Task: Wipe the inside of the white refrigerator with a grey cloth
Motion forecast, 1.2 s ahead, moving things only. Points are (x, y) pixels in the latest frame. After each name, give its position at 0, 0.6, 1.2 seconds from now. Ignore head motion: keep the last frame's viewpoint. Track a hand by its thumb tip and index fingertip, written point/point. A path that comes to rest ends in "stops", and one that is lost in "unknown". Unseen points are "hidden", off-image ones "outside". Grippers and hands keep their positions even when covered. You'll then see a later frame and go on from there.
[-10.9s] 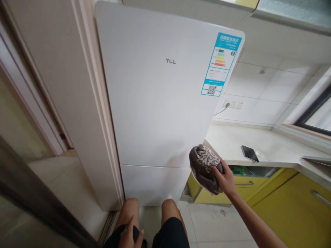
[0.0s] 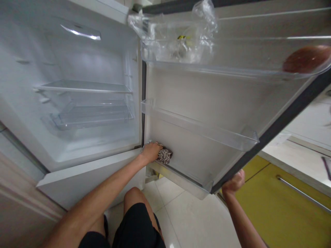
grey patterned cloth: (164, 155) (134, 127) (135, 112)
white upper refrigerator door: (209, 103) (207, 116) (208, 120)
left hand: (155, 153)/(163, 151) (130, 125)/(127, 119) (135, 112)/(135, 113)

